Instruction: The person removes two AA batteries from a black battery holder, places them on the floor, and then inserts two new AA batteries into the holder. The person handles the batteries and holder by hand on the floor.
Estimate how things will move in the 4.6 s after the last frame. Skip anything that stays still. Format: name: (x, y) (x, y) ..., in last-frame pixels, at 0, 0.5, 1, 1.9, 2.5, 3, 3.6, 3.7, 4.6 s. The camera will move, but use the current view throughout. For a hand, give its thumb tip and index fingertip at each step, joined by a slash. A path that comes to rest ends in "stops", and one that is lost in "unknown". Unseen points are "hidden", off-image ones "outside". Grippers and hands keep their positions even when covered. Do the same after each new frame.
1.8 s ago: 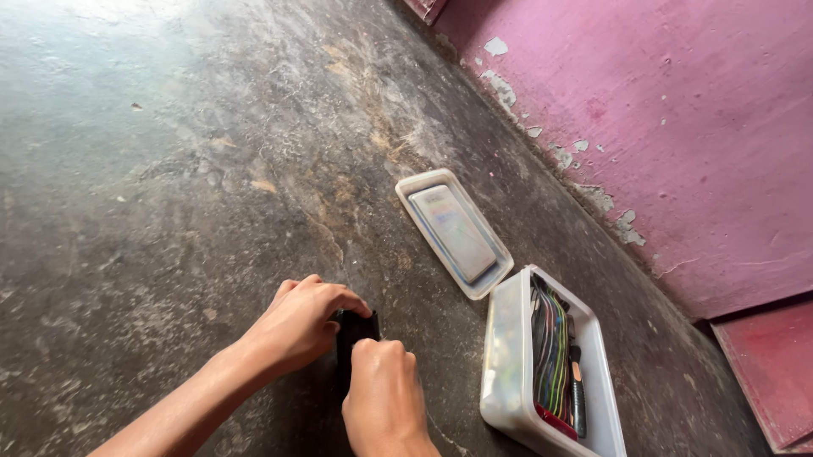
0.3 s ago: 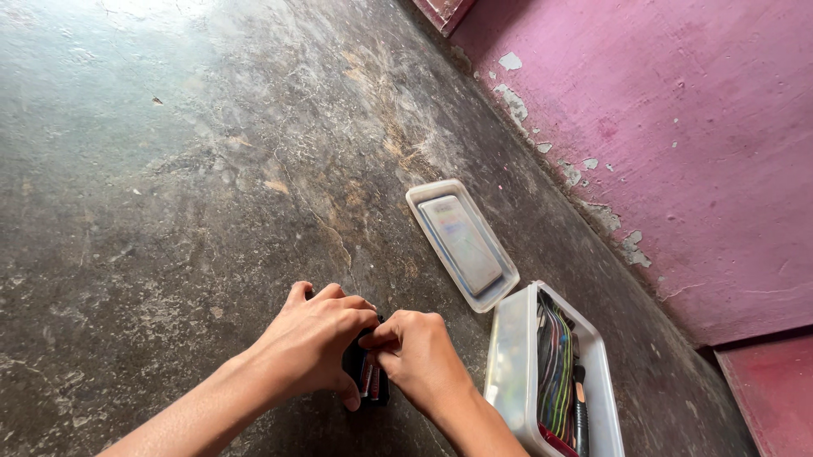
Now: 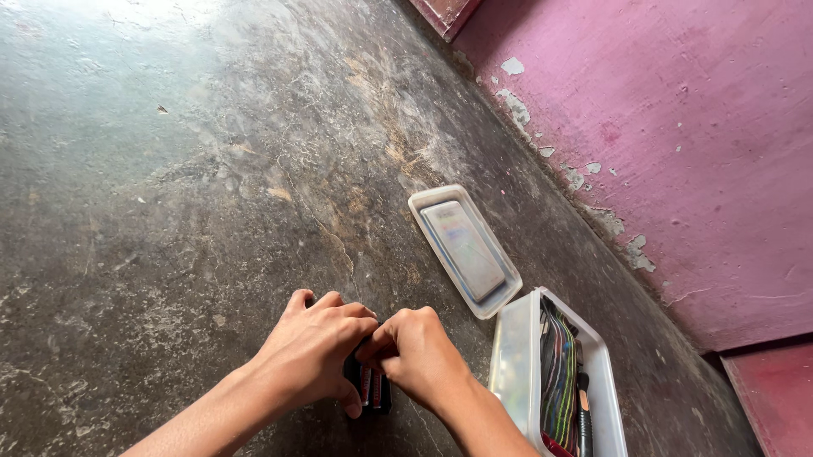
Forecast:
black battery holder: (368, 376) (373, 374) (367, 366) (364, 361) (364, 361) (370, 353) (361, 353) (364, 355) (339, 437)
blue and red AA battery: (377, 387) (382, 384) (376, 379) (371, 374) (371, 377) (379, 369) (370, 362) (372, 361) hidden
left hand: (351, 421)/(360, 353) (354, 417)/(363, 341) (350, 417)/(375, 331) (345, 416)/(374, 329) (345, 406)/(373, 321) (353, 396)/(377, 329) (366, 335)/(364, 313) (372, 327)/(365, 293) (328, 428)/(325, 418)
right hand: (382, 360)/(360, 351) (377, 352)/(377, 342) (376, 382)/(405, 349) (364, 392)/(384, 372) (398, 416)/(383, 359) (392, 414)/(381, 348) (353, 408)/(378, 356) (360, 395)/(381, 355) outside/(351, 441)

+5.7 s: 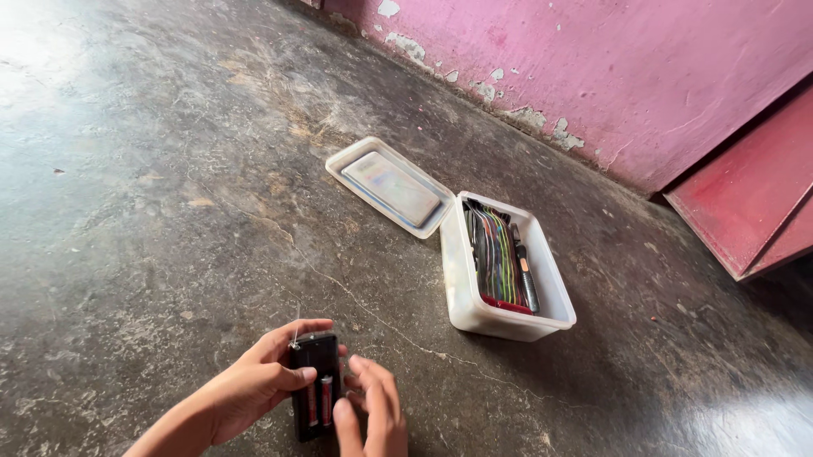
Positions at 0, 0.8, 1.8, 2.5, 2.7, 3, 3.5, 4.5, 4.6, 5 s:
black battery holder: (315, 385) (328, 374) (324, 366) (318, 359) (316, 357) (313, 365) (317, 370) (297, 372) (298, 370) (297, 364)
blue and red AA battery: (327, 400) (333, 396) (329, 379) (324, 370) (324, 368) (325, 376) (326, 394) (294, 391) (295, 390) (295, 382)
left hand: (316, 370)/(331, 324) (321, 364)/(330, 334) (315, 344)/(318, 324) (320, 335)/(319, 306) (320, 344)/(315, 302) (314, 430)/(303, 307) (298, 427)/(297, 343) (288, 428)/(280, 350) (287, 428)/(284, 349) (290, 421)/(287, 343)
right hand: (346, 398)/(355, 359) (332, 369)/(333, 362) (336, 388)/(342, 349) (318, 396)/(337, 338) (321, 393)/(333, 349) (324, 399)/(333, 350) (343, 391)/(338, 377) (308, 381)/(339, 328) stops

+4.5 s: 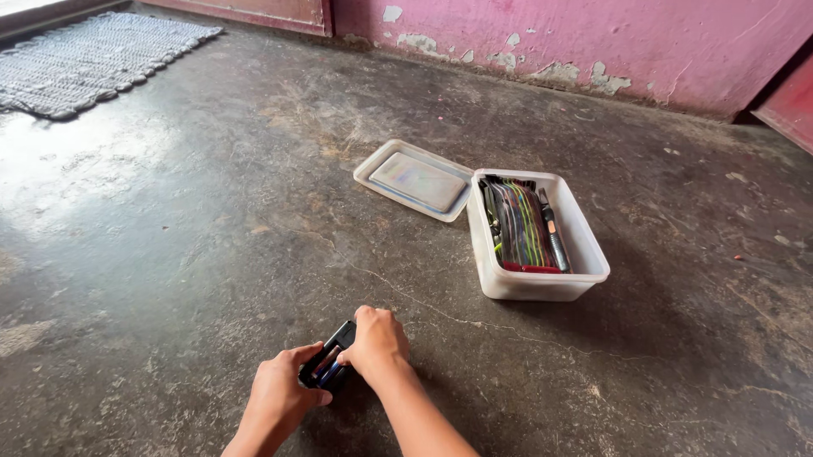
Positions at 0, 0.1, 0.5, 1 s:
black battery holder: (330, 357) (332, 355) (329, 351) (322, 388)
blue and red AA battery: (330, 372) (332, 372) (329, 364) (328, 392)
left hand: (328, 401)/(316, 341) (327, 401)/(319, 340) (329, 395)/(319, 335) (330, 418)/(312, 360)
right hand: (339, 363)/(362, 319) (340, 362)/(361, 319) (337, 358)/(360, 314) (337, 389)/(359, 355)

